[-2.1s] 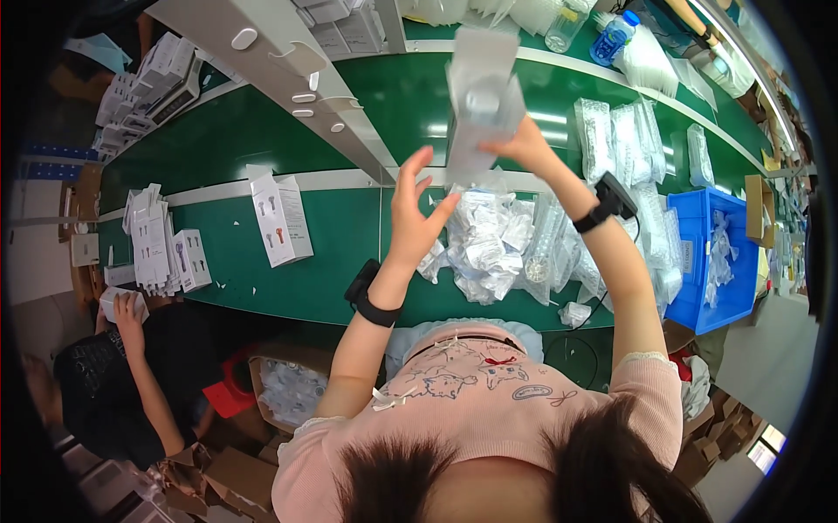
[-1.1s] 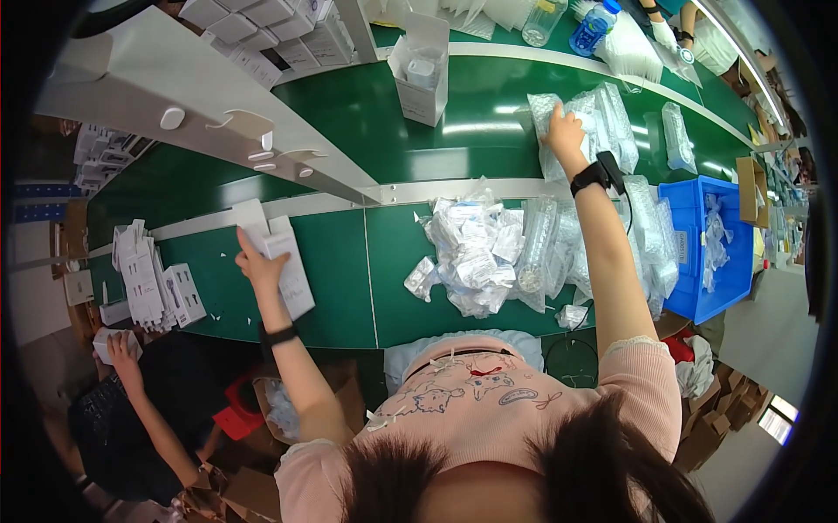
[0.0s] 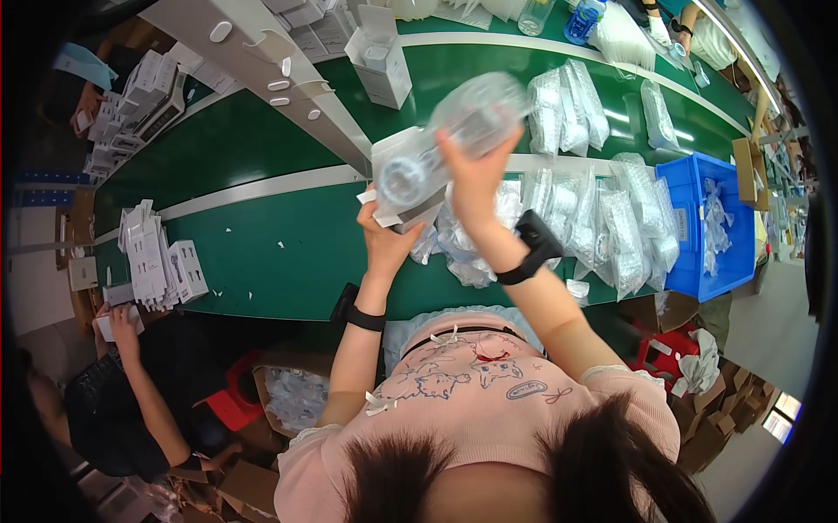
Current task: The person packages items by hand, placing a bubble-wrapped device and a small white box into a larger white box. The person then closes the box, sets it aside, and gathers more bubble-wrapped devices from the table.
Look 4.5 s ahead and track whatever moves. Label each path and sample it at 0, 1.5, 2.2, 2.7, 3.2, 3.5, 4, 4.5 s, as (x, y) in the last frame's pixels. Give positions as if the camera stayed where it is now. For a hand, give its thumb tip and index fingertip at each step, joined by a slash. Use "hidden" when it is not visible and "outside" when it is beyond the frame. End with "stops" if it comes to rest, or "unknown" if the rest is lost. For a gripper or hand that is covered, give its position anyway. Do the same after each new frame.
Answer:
white product box: (402, 199) (360, 224) (398, 190) (450, 130) (448, 146) (427, 74) hidden hidden
white product box: hidden hidden (224, 276) (224, 276) (224, 276) (224, 276) (220, 291) (374, 241)
bubble-wrapped device: (452, 137) (361, 235) (407, 188) (459, 125) (452, 148) (421, 61) hidden hidden
bunch of bubble-wrapped devices: (567, 109) (567, 109) (518, 82) (657, 101) (626, 120) stops
left hand: (426, 222)/(383, 202) (362, 224)/(353, 226) (417, 219)/(361, 188) (470, 176)/(410, 136) (478, 198)/(412, 157) (248, 274)/(227, 273) (225, 298)/(200, 314) (352, 311)/(281, 298)
right hand: (443, 137)/(493, 106) (393, 240)/(375, 234) (469, 117)/(465, 91) (613, 104)/(607, 88) (483, 189)/(468, 120) (428, 90)/(448, 53) (443, 168)/(445, 134) (341, 311)/(316, 246)

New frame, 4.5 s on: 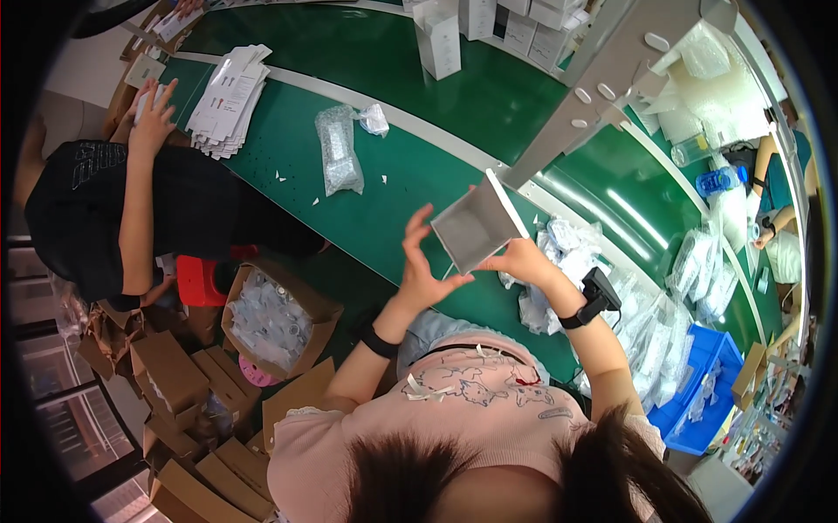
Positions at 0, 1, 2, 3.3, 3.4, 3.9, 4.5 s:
white product box: (478, 225) (373, 251) (365, 199) (386, 215) (389, 215) (395, 221) (394, 225)
bubble-wrapped device: (338, 150) (338, 150) (439, 144) (384, 222) (386, 222) (399, 224) (401, 228)
left hand: (474, 276)/(425, 220) (370, 265)/(338, 223) (364, 218)/(315, 189) (380, 229)/(334, 195) (375, 225)/(346, 195) (368, 219)/(366, 213) (380, 222)/(363, 211)
right hand: (472, 270)/(480, 197) (372, 168)/(385, 145) (438, 115)/(425, 107) (398, 205)/(393, 192) (399, 203)/(394, 193) (392, 102)/(389, 87) (378, 111)/(375, 101)

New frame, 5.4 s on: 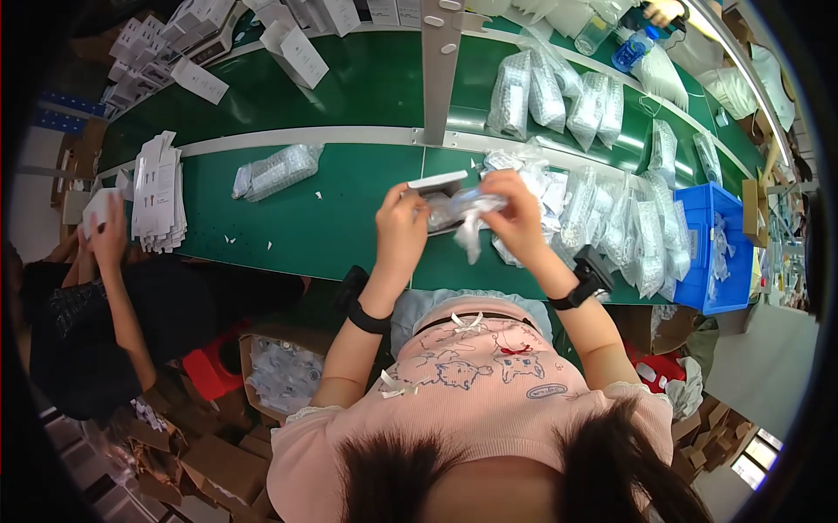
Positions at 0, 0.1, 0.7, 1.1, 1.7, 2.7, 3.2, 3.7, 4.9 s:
white product box: (439, 205) (432, 199) (416, 202) (425, 201) (354, 91) (433, 4) stops
small white bagged accessory: (469, 216) (445, 221) (412, 216) (421, 216) (366, 93) hidden hidden hidden hidden
bunch of bubble-wrapped devices: (553, 94) (553, 94) (553, 94) (553, 94) (553, 94) (523, 60) (563, 75) (573, 97) (695, 117)
left hand: (428, 209)/(420, 201) (419, 200)/(412, 197) (407, 202)/(398, 201) (417, 204)/(406, 203) (332, 94)/(325, 100) (478, 54)/(439, 45) (523, 64)/(476, 48) (528, 65)/(520, 77) (679, 83)/(669, 88)
right hand: (482, 212)/(484, 184) (462, 219)/(456, 202) (436, 242)/(434, 227) (446, 243)/(436, 229) (479, 219)/(478, 165) (494, 57)/(498, 27) (563, 79)/(580, 60) (583, 106)/(581, 105) (703, 116)/(685, 93)

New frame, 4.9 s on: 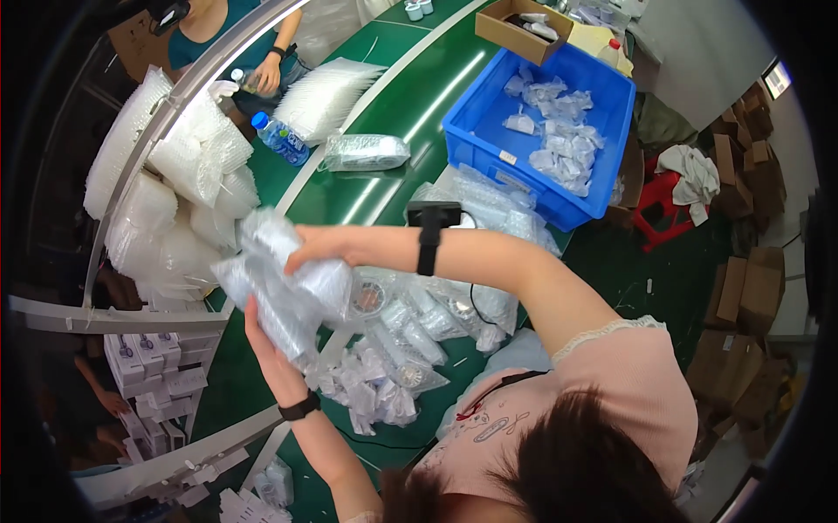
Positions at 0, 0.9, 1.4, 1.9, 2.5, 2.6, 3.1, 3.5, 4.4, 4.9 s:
bunch of bubble-wrapped devices: (288, 281) (559, 136) (539, 125) (539, 125) (539, 125) hidden hidden hidden hidden hidden
bubble-wrapped device: (343, 263) (343, 263) (308, 297) (305, 309) (294, 248) (393, 168) (533, 134) (558, 172) stops
pair of bubble-wrapped devices: (367, 153) (367, 153) (370, 196) (351, 206) (388, 114) (495, 78) (599, 136) (584, 124) hidden hidden
pair of bubble-wrapped devices: (274, 481) (274, 481) (274, 481) (274, 481) (274, 481) (274, 481) (274, 481) (274, 481) (286, 483) (298, 469)
left hand: (250, 295)/(268, 275) (535, 130)/(525, 122) (319, 296)/(297, 316) (310, 316)/(297, 325) (296, 253)/(296, 243) (399, 175)/(376, 169) (597, 167)/(562, 146) (484, 401)/(471, 373) (285, 497)/(269, 498) (287, 475)/(271, 471)
right hand: (283, 275)/(274, 248) (553, 109)/(550, 99) (393, 230)/(363, 226) (334, 229)/(326, 205) (383, 88)/(362, 92) (523, 47)/(484, 44) (577, 132)/(571, 96) (565, 120)/(560, 92) (401, 430)/(388, 430) (341, 474)/(331, 476)

